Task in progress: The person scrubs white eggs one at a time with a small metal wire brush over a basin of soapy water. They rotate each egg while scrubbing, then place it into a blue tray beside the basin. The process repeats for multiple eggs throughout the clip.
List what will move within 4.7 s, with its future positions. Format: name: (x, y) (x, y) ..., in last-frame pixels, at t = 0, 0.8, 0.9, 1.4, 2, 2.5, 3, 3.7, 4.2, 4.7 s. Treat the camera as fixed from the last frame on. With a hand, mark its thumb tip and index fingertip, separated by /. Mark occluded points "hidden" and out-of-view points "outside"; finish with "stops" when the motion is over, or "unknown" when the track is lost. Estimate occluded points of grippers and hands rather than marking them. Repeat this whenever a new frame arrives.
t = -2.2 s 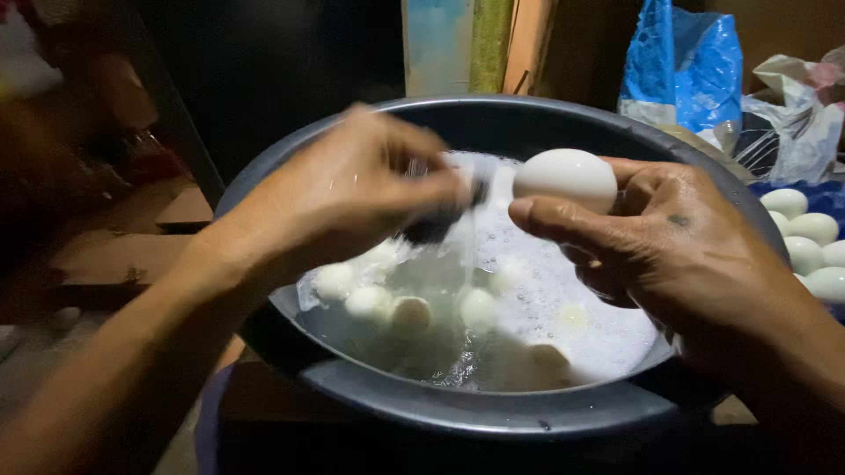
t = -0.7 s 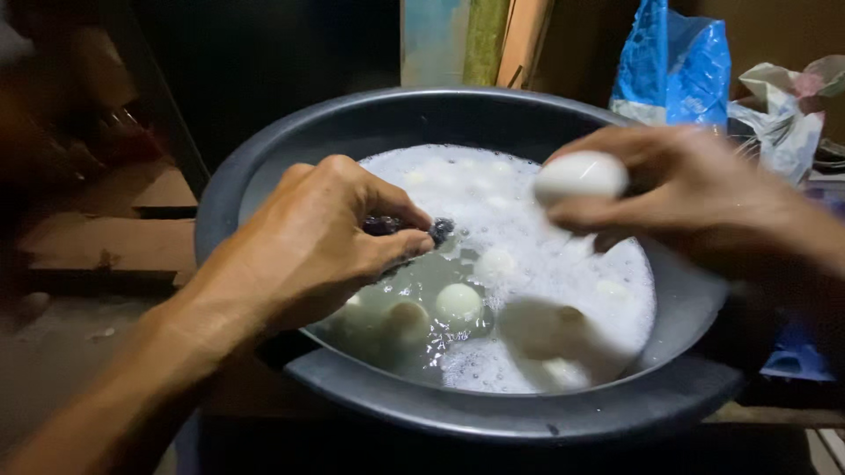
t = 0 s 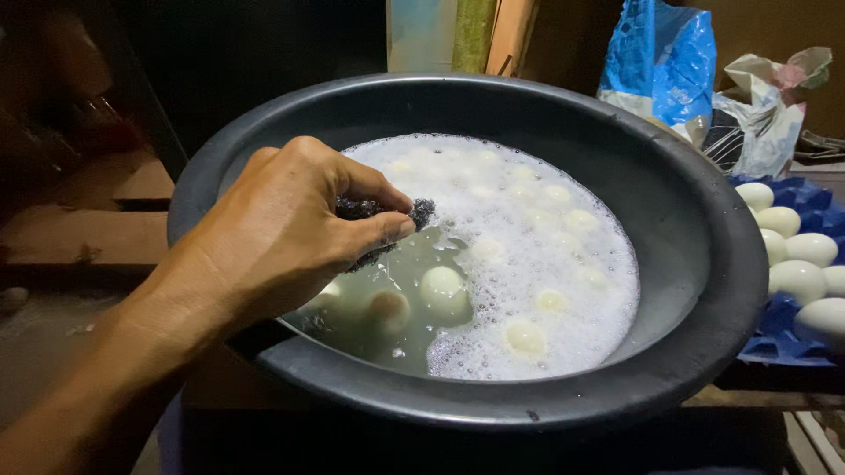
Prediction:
steel wire scrubber: (393, 214) (394, 223) (393, 224) (448, 219) (591, 208) (483, 139) (478, 148) (467, 160) (398, 206) (402, 231)
pale greenish-white egg: (444, 288) (444, 288) (444, 288) (433, 287) (482, 237) (534, 184) (538, 183) (541, 196) (538, 200) (584, 163)
left hand: (397, 233)/(398, 215) (417, 238)/(408, 223) (379, 251)/(375, 236) (376, 316)/(365, 303) (673, 161)/(668, 169) (515, 152)/(518, 150) (458, 174)/(466, 160) (482, 189)/(521, 172) (407, 226)/(432, 212) (419, 245)/(419, 246)
right hand: (814, 323)/(785, 308) (806, 283)/(779, 268) (741, 225)/(726, 192) (439, 326)/(410, 288) (538, 245)/(543, 229) (542, 221)/(535, 189) (541, 203)/(531, 180) (536, 233)/(517, 191) (524, 238)/(518, 194) (528, 215)/(539, 220)

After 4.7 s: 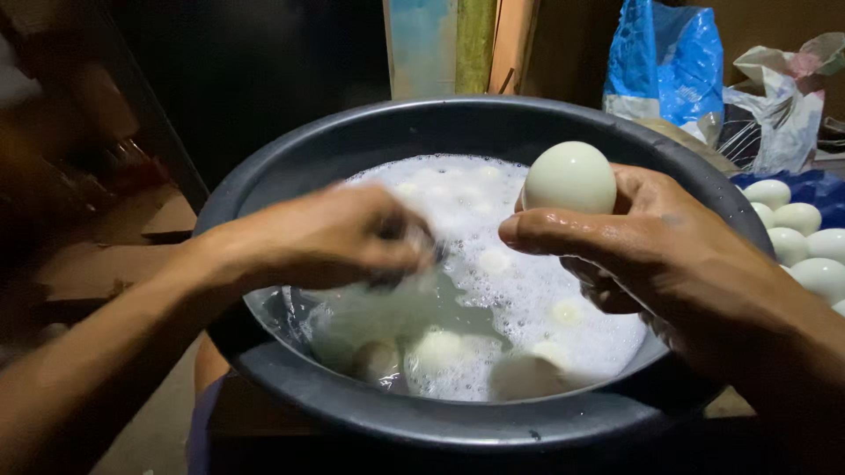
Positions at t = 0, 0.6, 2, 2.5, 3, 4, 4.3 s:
steel wire scrubber: (407, 253) (514, 152) (411, 260) (519, 152) (615, 210) (390, 273) (424, 230)
pale greenish-white egg: (570, 182) (549, 203) (561, 183) (546, 203) (548, 201) (553, 195) (526, 216)
left hand: (423, 267)/(424, 267) (543, 163)/(556, 147) (425, 283)/(411, 284) (530, 176)/(548, 162) (583, 190)/(610, 172) (395, 296)/(393, 295) (421, 236)/(418, 243)
right hand: (525, 233)/(538, 235) (522, 252)/(541, 249) (492, 221)/(518, 213) (507, 250)/(512, 239) (527, 242)/(556, 256) (496, 246)/(517, 220) (493, 259)/(504, 246)

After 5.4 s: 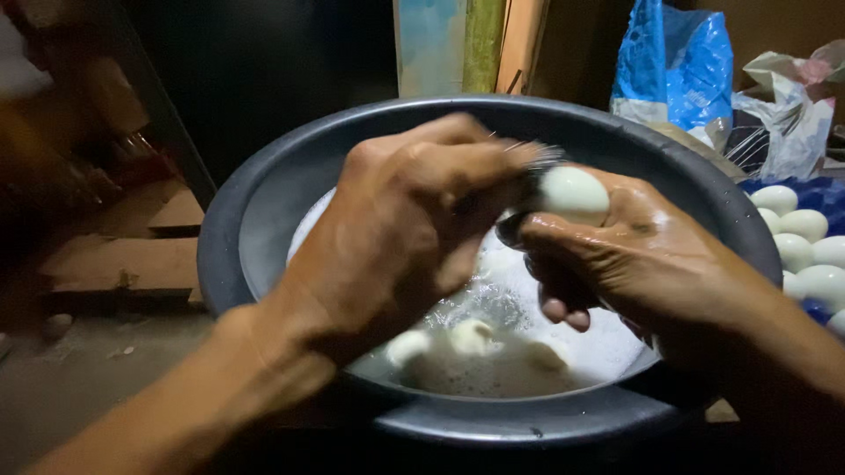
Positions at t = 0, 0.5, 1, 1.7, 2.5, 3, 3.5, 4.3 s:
steel wire scrubber: (518, 178) (388, 314) (539, 166) (511, 182) (428, 200) (507, 162) (604, 190) hidden
pale greenish-white egg: (565, 197) (560, 212) (560, 207) (572, 202) (547, 215) (553, 209) (582, 224) (530, 206)
left hand: (488, 213)/(518, 189) (377, 339)/(389, 330) (603, 160)/(609, 142) (546, 196)/(561, 181) (407, 220)/(409, 215) (513, 180)/(529, 170) (643, 164)/(653, 141) (382, 337)/(384, 332)
right hand: (514, 221)/(524, 231) (500, 236)/(529, 228) (531, 259)/(531, 252) (535, 254)/(543, 268) (502, 258)/(526, 260) (513, 257)/(535, 250) (537, 249)/(541, 220) (491, 254)/(509, 227)

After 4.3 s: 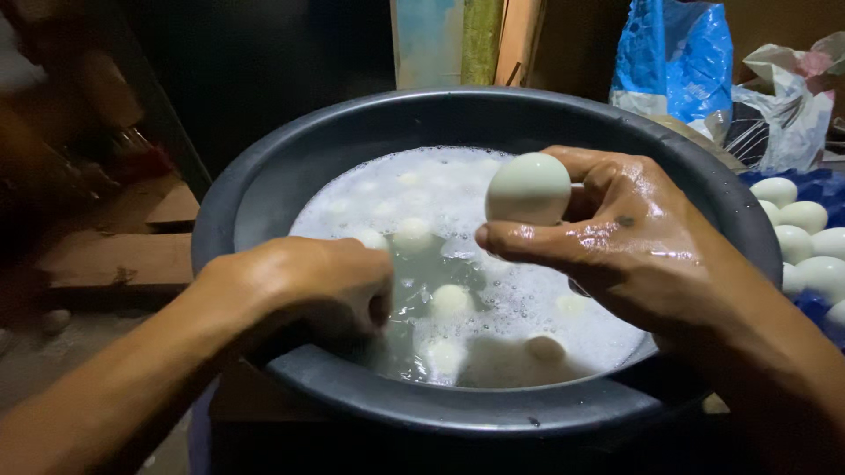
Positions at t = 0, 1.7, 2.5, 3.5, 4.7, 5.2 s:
steel wire scrubber: hidden (410, 200) (395, 193) (576, 186) (455, 177) (389, 266)
white egg: (452, 302) (452, 302) (449, 266) hidden (529, 205) (534, 189)
left hand: (379, 327)/(382, 322) (417, 196)/(414, 196) (402, 180)/(405, 184) (561, 188)/(573, 188) (467, 220)/(495, 198) (392, 279)/(413, 269)

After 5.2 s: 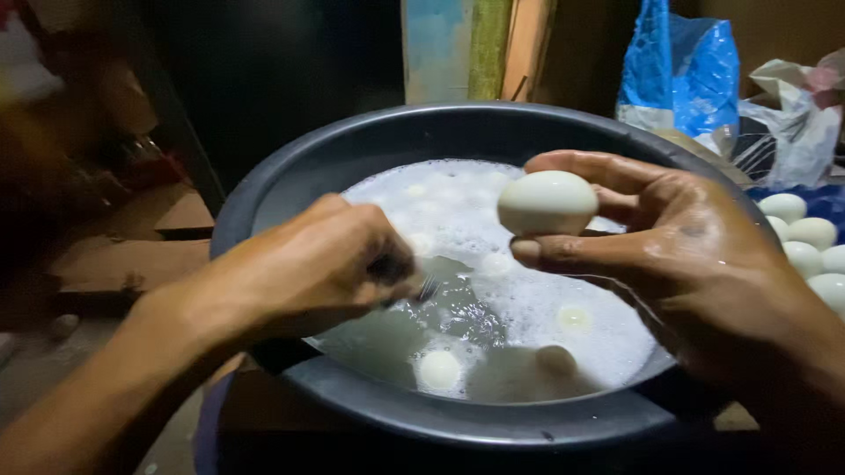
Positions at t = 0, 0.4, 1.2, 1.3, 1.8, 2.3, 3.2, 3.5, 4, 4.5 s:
steel wire scrubber: (403, 277) (428, 201) (558, 185) (484, 181) (506, 182) (510, 162) (395, 275) (416, 281) (564, 170) (588, 205)
white egg: (547, 205) (535, 212) (558, 226) (539, 215) (539, 218) (543, 199) (536, 213) (571, 218) (579, 217) (580, 229)
left hand: (406, 290)/(426, 280) (432, 233)/(447, 220) (507, 213)/(528, 212) (494, 192)/(513, 183) (527, 196)/(549, 188) (514, 169)/(527, 155) (391, 289)/(394, 289) (425, 287)/(424, 283) (584, 173)/(597, 167) (603, 206)/(608, 193)
right hand: (547, 251)/(541, 186) (543, 244)/(539, 214) (539, 254)/(528, 216) (540, 258)/(540, 223) (549, 265)/(549, 230) (556, 222)/(534, 203) (532, 244)/(533, 212) (524, 239)/(535, 233) (539, 263)/(542, 244) (533, 283)/(564, 281)

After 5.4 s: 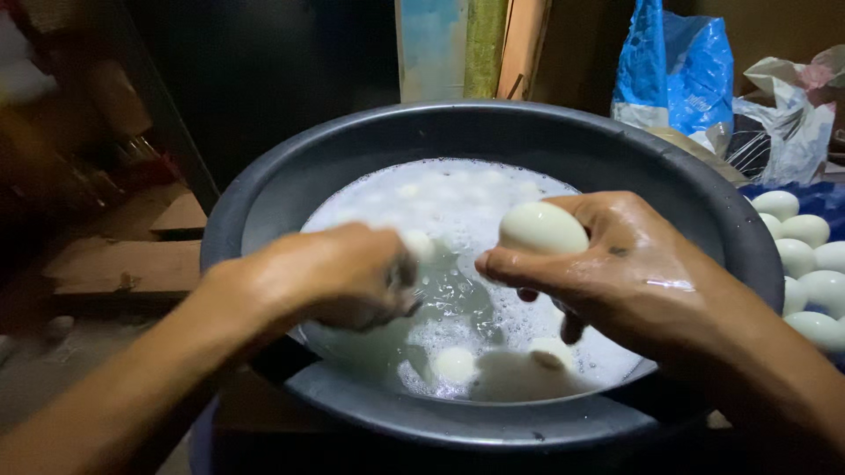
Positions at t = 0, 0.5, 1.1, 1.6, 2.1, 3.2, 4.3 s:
steel wire scrubber: (400, 280) (468, 159) (566, 189) (591, 211) (536, 188) (592, 223) (546, 186)
white egg: (543, 231) (553, 220) (581, 226) (589, 225) (562, 224) hidden (569, 230)
left hand: (418, 308)/(410, 303) (457, 203)/(465, 186) (563, 195)/(569, 185) (578, 197)/(584, 191) (576, 191)/(583, 180) (614, 188)/(611, 178) (591, 185)/(570, 188)
right hand: (482, 265)/(504, 266) (508, 257)/(527, 254) (523, 259)/(553, 268) (519, 255)/(548, 266) (529, 262)/(557, 281) (523, 261)/(535, 273) (526, 267)/(538, 272)

